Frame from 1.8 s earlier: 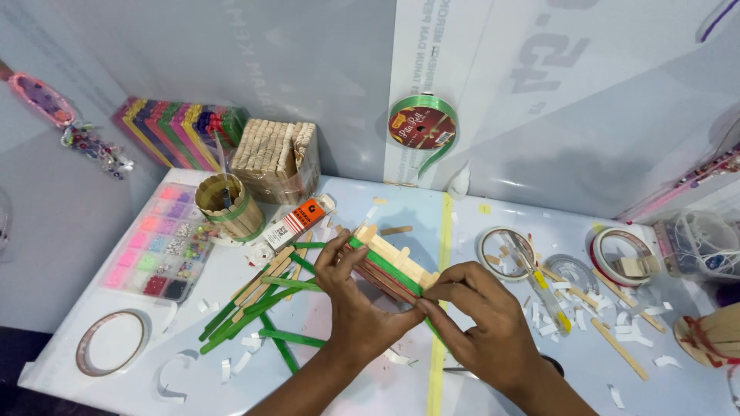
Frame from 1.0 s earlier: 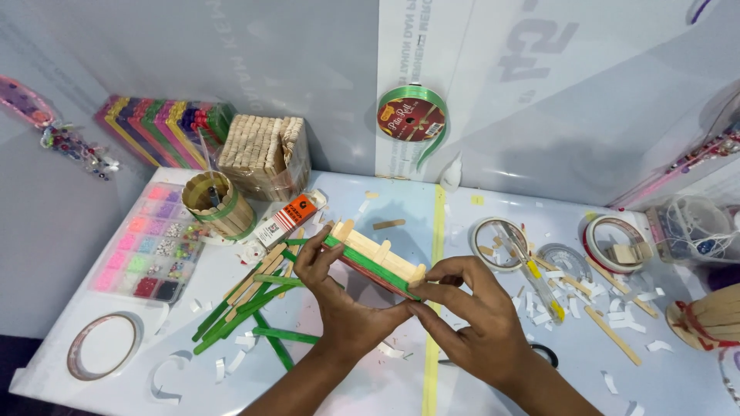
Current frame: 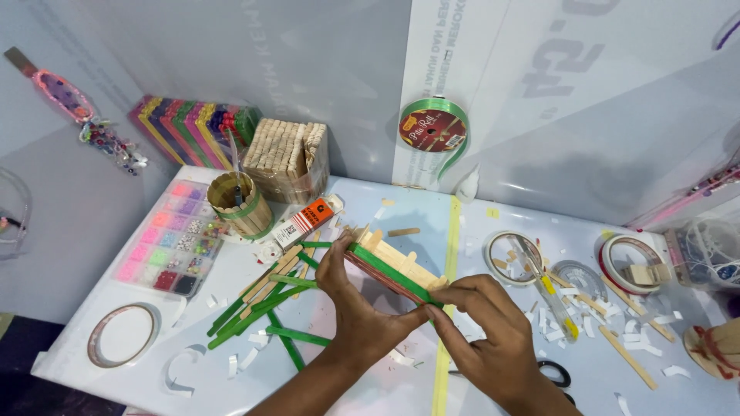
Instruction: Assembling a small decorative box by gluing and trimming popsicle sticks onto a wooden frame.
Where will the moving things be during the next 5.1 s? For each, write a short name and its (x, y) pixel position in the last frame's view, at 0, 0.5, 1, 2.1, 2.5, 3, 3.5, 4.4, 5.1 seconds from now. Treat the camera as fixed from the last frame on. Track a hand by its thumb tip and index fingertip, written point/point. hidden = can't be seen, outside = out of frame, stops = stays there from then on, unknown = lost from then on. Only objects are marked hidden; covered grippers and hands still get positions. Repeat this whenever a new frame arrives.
popsicle stick box: (395, 269) (383, 258) (251, 219) (253, 221) (252, 222) (317, 227) (389, 249) (231, 231) (241, 234)
green popsicle stick: (395, 275) (418, 246) (425, 305) (399, 246) stops
green popsicle stick: (437, 331) (437, 331) (437, 331) (437, 331) (429, 301) (420, 267) (403, 263) hidden (419, 275)
green popsicle stick: (298, 335) (298, 335) (298, 335) (298, 335) (298, 335) (298, 335) (298, 335) (298, 335) (296, 313)
left hand: (438, 304)/(345, 242) (430, 288)/(332, 231) (326, 234)/(159, 225) (328, 243)/(159, 220) (331, 243)/(163, 226) (372, 255)/(246, 207) (426, 284)/(334, 221) (324, 264)/(134, 244) (326, 262)/(143, 236)
right hand: (431, 308)/(435, 292) (451, 293)/(453, 287) (447, 342)/(458, 327) (334, 288)/(339, 290) (368, 270)/(363, 276) (435, 273)/(429, 267) (444, 297)/(440, 288) (372, 287)/(366, 287) (345, 319)/(344, 325)

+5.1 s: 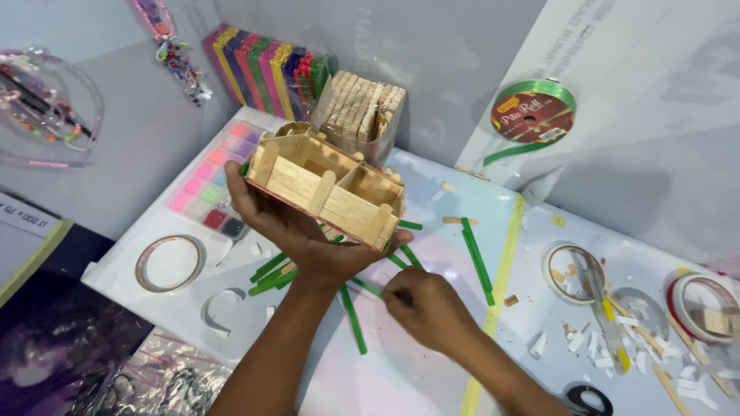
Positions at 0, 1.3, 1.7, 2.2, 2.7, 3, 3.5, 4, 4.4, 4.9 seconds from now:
popsicle stick box: (327, 192) (461, 239) (451, 230) (435, 230) (447, 235) (448, 232) stops
green popsicle stick: (372, 288) (682, 316) (597, 273) (541, 299) (594, 307) (618, 310) (588, 285) (567, 276) (574, 278) (604, 281)
left hand: (407, 240)/(231, 173) (499, 285)/(426, 205) (496, 272)/(423, 217) (478, 276)/(446, 262) (490, 290)/(437, 249) (492, 284)/(427, 233) (500, 282)/(429, 228) (478, 272)/(424, 221) (480, 271)/(426, 224) (494, 278)/(447, 245)
right hand: (390, 298)/(388, 304) (498, 279)/(500, 263) (510, 278)/(513, 268) (507, 293)/(522, 279) (492, 294)/(506, 278) (497, 290)/(501, 274) (482, 278)/(485, 267) (471, 276)/(481, 260) stops

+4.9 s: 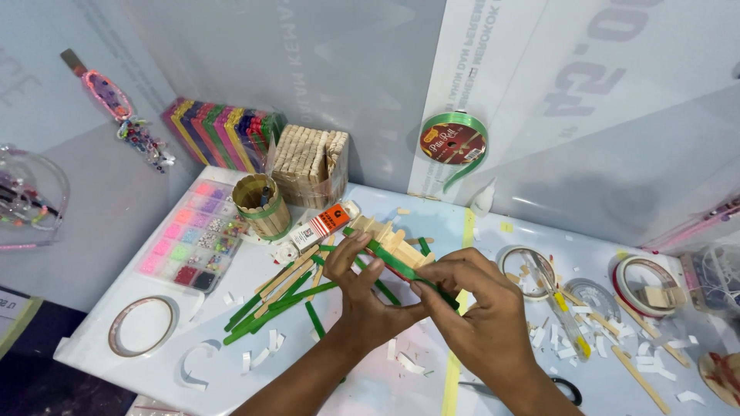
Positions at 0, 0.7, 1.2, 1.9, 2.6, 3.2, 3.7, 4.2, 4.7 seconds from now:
popsicle stick box: (391, 251) (390, 251) (402, 259) (401, 257) (398, 255) (405, 259) (400, 248) (391, 294) (372, 293)
green popsicle stick: (391, 260) (390, 259) (399, 268) (399, 267) (396, 263) (404, 267) (462, 252) (467, 284) (447, 277)
left hand: (437, 286)/(382, 262) (430, 281)/(390, 261) (437, 287)/(371, 246) (430, 285)/(367, 246) (436, 290)/(364, 242) (436, 289)/(376, 249) (428, 291)/(372, 217) (423, 348)/(418, 253) (448, 257)/(461, 265)
right hand: (416, 286)/(416, 274) (414, 286)/(413, 274) (472, 268)/(468, 257) (439, 307)/(444, 291) (442, 299)/(451, 305) (445, 302)/(446, 299) (502, 294)/(495, 288) (490, 327)/(485, 320) (473, 330)/(468, 321)

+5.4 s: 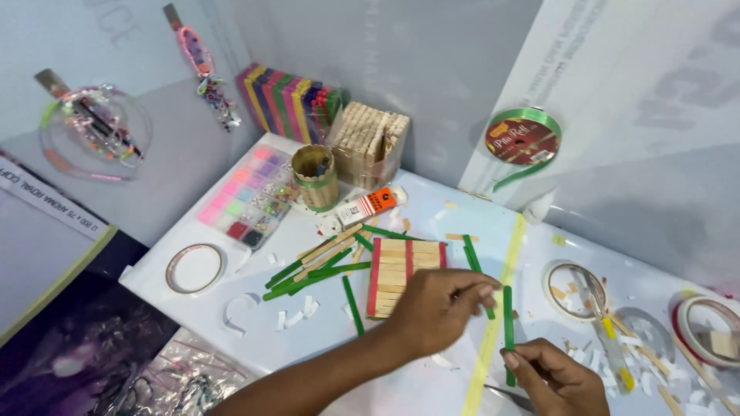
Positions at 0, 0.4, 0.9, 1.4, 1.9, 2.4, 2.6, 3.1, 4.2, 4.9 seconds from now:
green popsicle stick: (509, 335) (503, 341) (499, 343) (499, 345) (479, 319) (506, 309) (509, 310) (537, 304) (470, 325) (468, 328)
green popsicle stick: (295, 266) (300, 265) (306, 265) (315, 257) (433, 304) (476, 319) (476, 321) (499, 315) (462, 326) (466, 328)
green popsicle stick: hidden hidden hidden (318, 261) (435, 310) (466, 317) (459, 317) (316, 267) (313, 283) (313, 283)
left hand: (486, 289)/(499, 284) (297, 268)/(296, 268) (278, 285)/(285, 278) (289, 271)/(303, 269) (408, 318)/(416, 325) (420, 332)/(428, 326) (411, 331)/(420, 321) (288, 292)/(289, 284) (462, 334)/(455, 331) (465, 337)/(459, 330)
right hand: (506, 357)/(506, 362) (501, 362)/(499, 361) (498, 368)/(499, 370) (496, 367)/(494, 368) (460, 340)/(468, 342) (485, 325)/(481, 330) (490, 325)/(486, 333) (518, 318)/(514, 324) (461, 349)/(462, 350) (459, 350)/(457, 350)

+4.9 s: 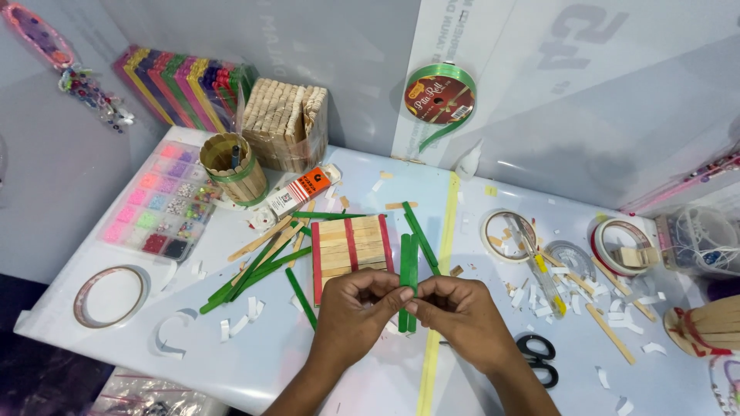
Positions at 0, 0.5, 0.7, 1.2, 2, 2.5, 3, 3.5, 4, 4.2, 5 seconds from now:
green popsicle stick: (413, 283) (453, 290) (491, 301) stops
green popsicle stick: (405, 283) (382, 283) (392, 251) (434, 260) (448, 281) (463, 301) (463, 300) (466, 301) (465, 302) (462, 299) (473, 310)
black-handled scissors: (509, 355) (509, 355) (509, 355) (514, 353) (515, 353) (512, 334) (513, 332) (518, 332) (542, 316) (552, 314) (544, 322)
left hand: (411, 292)/(404, 287) (392, 277)/(394, 245) (388, 268)/(410, 254) (422, 259)/(433, 274) (441, 284)/(449, 289) (455, 302)/(461, 311) (455, 303)/(462, 311) (460, 302)/(466, 309) (458, 305)/(470, 302) (455, 302)/(470, 274) (463, 315)/(483, 306)
right hand: (408, 306)/(406, 305) (452, 309)/(457, 315) (489, 326)/(495, 333) (542, 384)/(506, 340) (520, 380)/(496, 351) (484, 381)/(482, 331) (481, 376)/(477, 331) (482, 374)/(482, 331) (503, 352)/(510, 308) (520, 344)/(532, 321) (506, 356)/(511, 320)

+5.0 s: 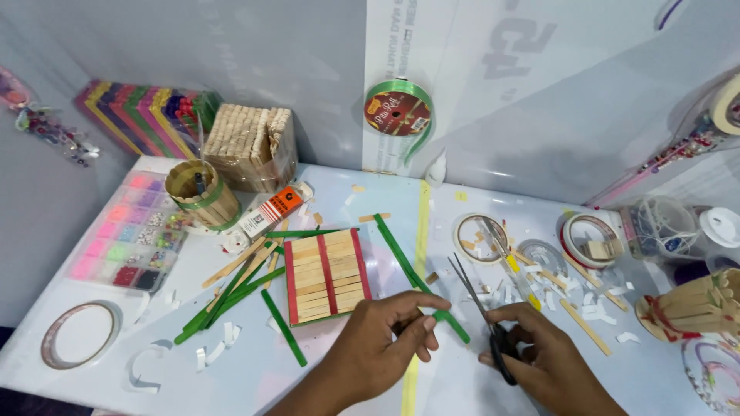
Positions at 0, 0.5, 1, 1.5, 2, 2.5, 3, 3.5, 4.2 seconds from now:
popsicle stick box: (326, 275) (326, 275) (326, 275) (329, 273) (338, 264) (394, 262) (386, 272) (378, 270) (375, 270)
green popsicle stick: (438, 315) (458, 392) (478, 353) (470, 316) (468, 307) (458, 294) (407, 268) (393, 263) (391, 260)
left hand: (429, 321)/(449, 311) (487, 372)/(479, 366) (474, 324)/(465, 321) (364, 331)/(356, 219) (380, 318)/(353, 203) (436, 324)/(357, 207) (421, 303)/(356, 228) (412, 291)/(355, 231) (403, 282)/(350, 234)
right hand: (482, 357)/(485, 322) (513, 347)/(509, 338) (475, 349)/(465, 345) (481, 321)/(470, 316) (470, 323)/(468, 311) (449, 301)/(448, 273) (405, 277)/(401, 253) (392, 268)/(392, 249) (391, 261)/(387, 245)

